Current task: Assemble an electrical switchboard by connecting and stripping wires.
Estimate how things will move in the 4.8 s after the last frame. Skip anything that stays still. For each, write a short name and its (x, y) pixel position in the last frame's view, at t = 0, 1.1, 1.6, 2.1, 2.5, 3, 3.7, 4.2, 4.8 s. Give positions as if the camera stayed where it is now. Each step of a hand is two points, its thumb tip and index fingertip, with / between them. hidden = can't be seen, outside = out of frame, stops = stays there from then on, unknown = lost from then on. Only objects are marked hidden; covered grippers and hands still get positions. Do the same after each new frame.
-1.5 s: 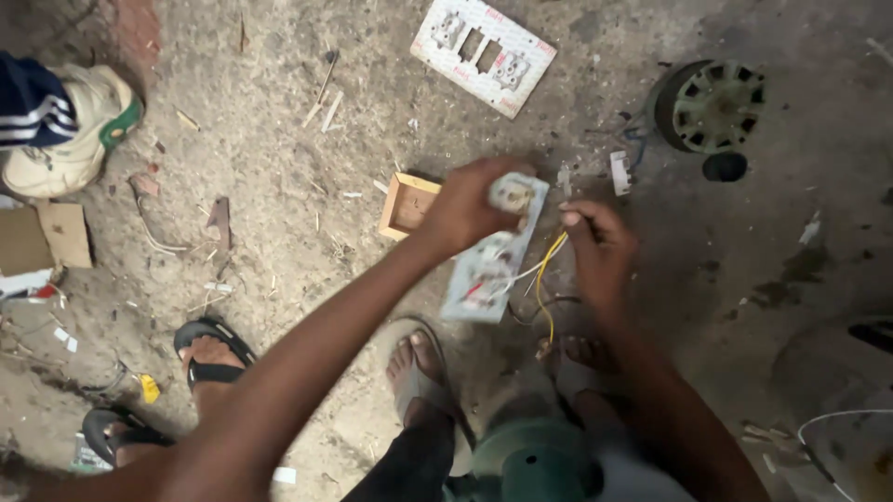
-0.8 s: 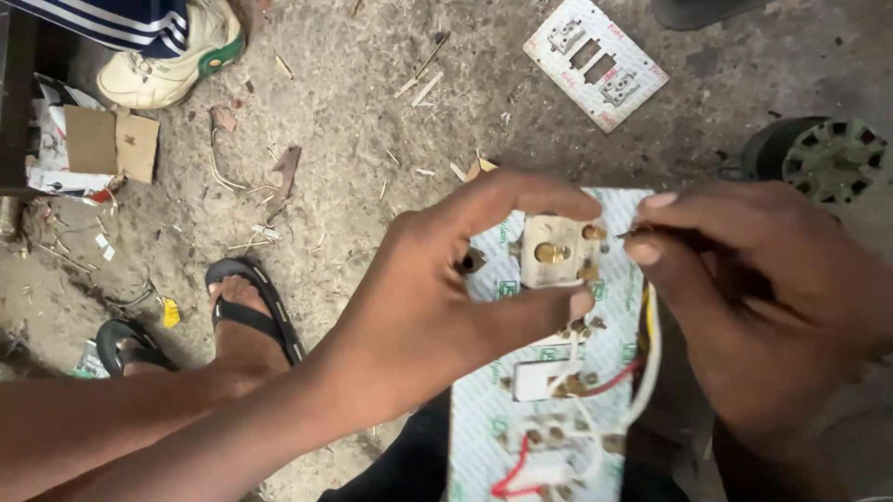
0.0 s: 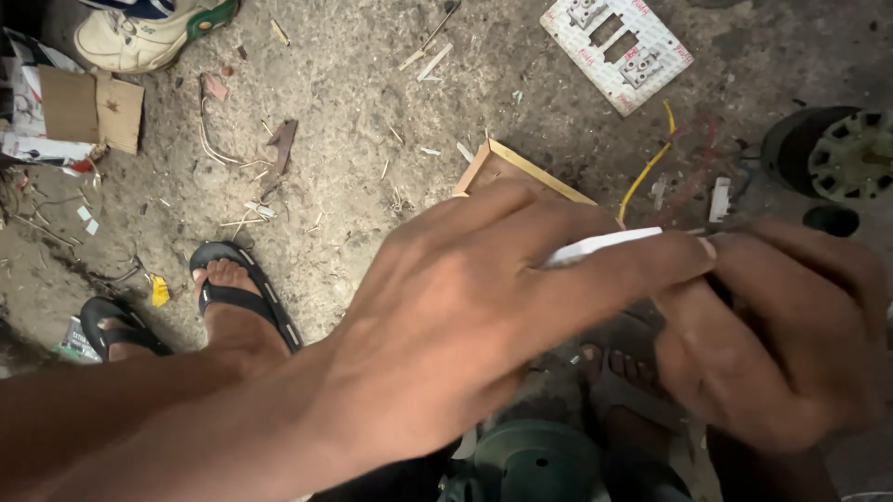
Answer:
pale blue switchboard panel with sockets and switches: (597, 247) (516, 334) (496, 270) (495, 269) (500, 252) (641, 296) (680, 262) (650, 229) (583, 263)
yellow and white wire bunch: (645, 174) (626, 316) (585, 319) (559, 340) (571, 361) (652, 313) hidden hidden (679, 316)
left hand: (534, 257)/(683, 240) (550, 277)/(629, 140) (536, 232)/(564, 83) (525, 219)/(555, 80) (529, 213)/(539, 74) (587, 290)/(723, 227) (624, 312)/(739, 252) (588, 297)/(701, 229) (595, 282)/(704, 207)
right hand: (704, 295)/(664, 257) (634, 237)/(648, 229) (616, 306)/(605, 273) (583, 309)/(575, 303) (595, 378)/(600, 375) (709, 300)/(720, 292) (680, 305)/(723, 293) (735, 305)/(726, 287) (706, 272)/(711, 271)

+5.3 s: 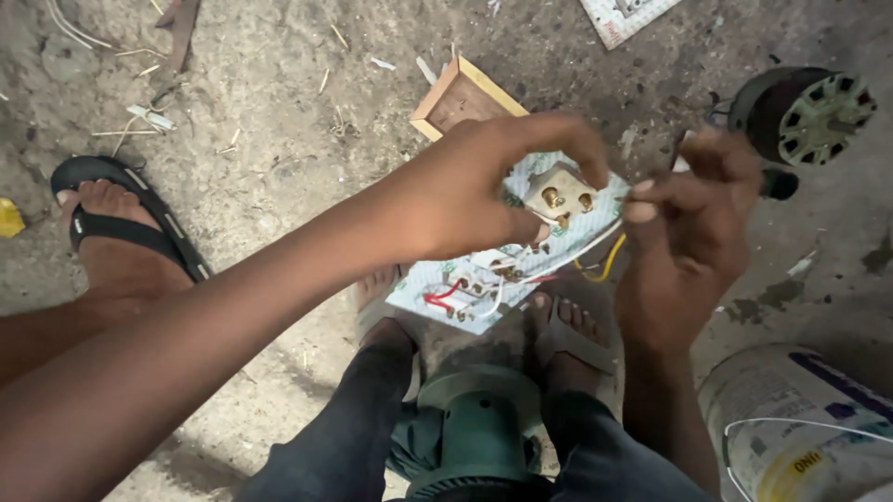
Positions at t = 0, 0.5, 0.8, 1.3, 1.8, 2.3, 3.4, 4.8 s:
pale blue switchboard panel with sockets and switches: (502, 254) (582, 249) (592, 237) (637, 203) (617, 212) (581, 225) (478, 188) (466, 180)
yellow and white wire bunch: (608, 262) (610, 263) (615, 259) (624, 254) (614, 256) (629, 263) (518, 193) (541, 193)
left hand: (547, 233)/(598, 181) (598, 218)/(599, 204) (588, 210)/(615, 186) (619, 200)/(612, 190) (606, 182)/(628, 180) (609, 255)/(619, 108) (509, 175)/(517, 115) (545, 131)/(532, 121)
right hand: (634, 197)/(644, 200) (651, 201)/(654, 200) (653, 196)/(656, 195) (661, 213)/(668, 209) (661, 208)/(665, 204) (664, 203)/(668, 207) (538, 139)/(531, 138) (557, 142)/(555, 142)

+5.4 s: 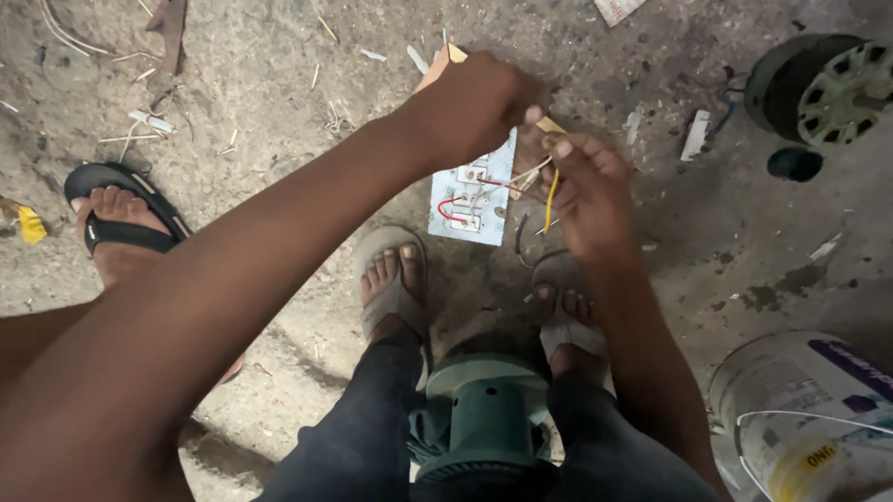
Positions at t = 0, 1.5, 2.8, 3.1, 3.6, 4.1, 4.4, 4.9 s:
pale blue switchboard panel with sockets and switches: (472, 179) (472, 179) (465, 183) (510, 167) (508, 84) (484, 148) (571, 308) (764, 463)
yellow and white wire bunch: (551, 192) (545, 207) (514, 207) (517, 206) (526, 204) (536, 201) (705, 305) outside
left hand: (533, 109)/(531, 108) (521, 159)/(508, 157) (440, 179)/(433, 164) (475, 160)/(478, 130) (508, 3)/outside (490, 110)/(490, 49) (642, 385)/(653, 129) outside
right hand: (563, 148)/(555, 144) (549, 155)/(544, 154) (524, 191)/(526, 178) (504, 206)/(503, 199) unknown

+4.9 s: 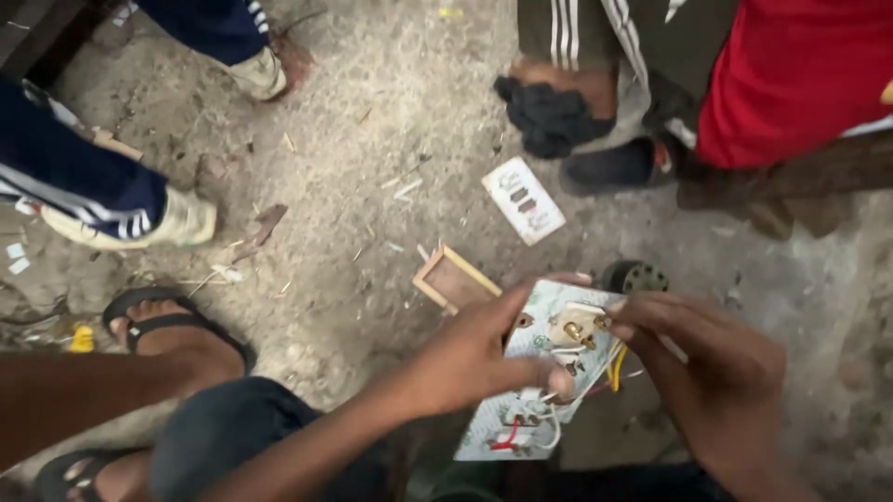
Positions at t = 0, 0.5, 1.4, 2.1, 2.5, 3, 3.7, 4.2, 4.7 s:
pale blue switchboard panel with sockets and switches: (541, 370) (598, 328) (557, 349) (529, 350) (530, 345) (529, 358) (541, 361) (598, 329) (613, 309)
yellow and white wire bunch: (615, 367) (635, 367) (620, 351) (641, 364) (642, 365) (643, 365) (648, 385) (644, 360) (653, 358)
left hand: (565, 371)/(574, 291) (601, 350)/(626, 300) (609, 294)/(592, 237) (597, 291)/(589, 226) (605, 290)/(594, 223) (617, 304)/(613, 243) (623, 309)/(613, 260) (619, 323)/(621, 276) (621, 323)/(619, 280)
right hand: (633, 333)/(636, 310) (681, 359)/(673, 335) (669, 320)/(641, 287) (648, 313)/(632, 301) (652, 312)/(632, 297) (655, 327)/(631, 313) (671, 328)/(680, 303) (671, 337)/(673, 323) (676, 326)/(681, 308)

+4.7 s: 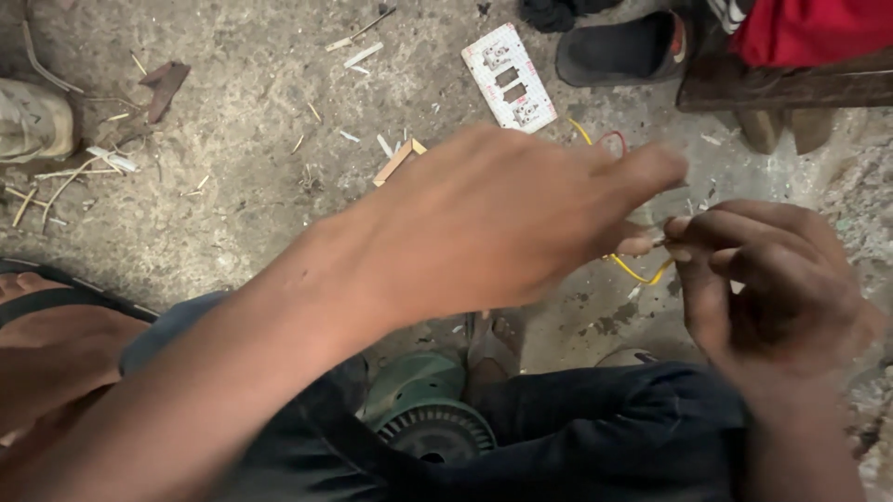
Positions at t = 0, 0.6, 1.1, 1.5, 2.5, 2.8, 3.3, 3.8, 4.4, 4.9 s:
pale blue switchboard panel with sockets and switches: (645, 230) (651, 225) (665, 205) (658, 206) (600, 244) (515, 293) (512, 301) (505, 288) (514, 301) (493, 265)
yellow and white wire bunch: (650, 279) (646, 279) (642, 282) (640, 283) (619, 293) (626, 310) (635, 330) (633, 330) (631, 331) (620, 286)
left hand: (642, 246)/(645, 185) (642, 247)/(645, 188) (647, 241)/(640, 185) (644, 243)/(638, 184) (629, 232)/(612, 173) (623, 210)/(604, 144) (621, 204)/(602, 146) (617, 188)/(605, 115) (625, 196)/(613, 106) (585, 170)/(577, 94)
right hand: (683, 241)/(700, 221) (678, 239)/(697, 231) (674, 238)/(690, 218) (674, 243)/(719, 212) (650, 244)/(656, 220) (642, 248)/(658, 226) (654, 249)/(676, 242) (648, 253)/(673, 227) (681, 248)/(683, 231) (672, 220)/(677, 209)

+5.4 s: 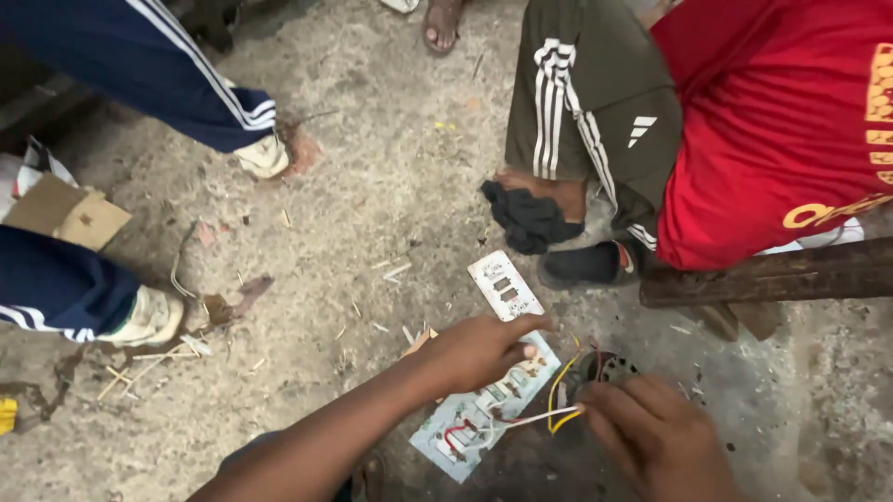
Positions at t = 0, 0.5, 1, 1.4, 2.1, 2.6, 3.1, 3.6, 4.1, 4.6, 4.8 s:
pale blue switchboard panel with sockets and switches: (486, 404) (520, 373) (559, 338) hidden hidden hidden hidden hidden (557, 360) (529, 408) (540, 367)
yellow and white wire bunch: (561, 420) (519, 436) (488, 449) (457, 461) (416, 459) (450, 455) (392, 489) (477, 454) (580, 383) (602, 371) (646, 381)
left hand: (532, 352)/(550, 322) (585, 387)/(593, 358) (566, 387)/(589, 376) (564, 368)/(577, 371) (554, 390)/(577, 374) (551, 388)/(573, 374) (553, 391)/(571, 377) (565, 339)/(575, 336) (585, 324)/(596, 309) (530, 348)/(521, 379) (551, 323)/(542, 317)
right hand: (594, 412)/(594, 390) (586, 381)/(581, 383) (604, 365)/(600, 390) (617, 370)/(615, 349) (600, 382)/(591, 400) (617, 377)/(614, 361) (605, 387)/(601, 396) (592, 368)/(588, 353) (595, 336)/(614, 324) (638, 359)/(634, 341) (677, 358)/(669, 345)

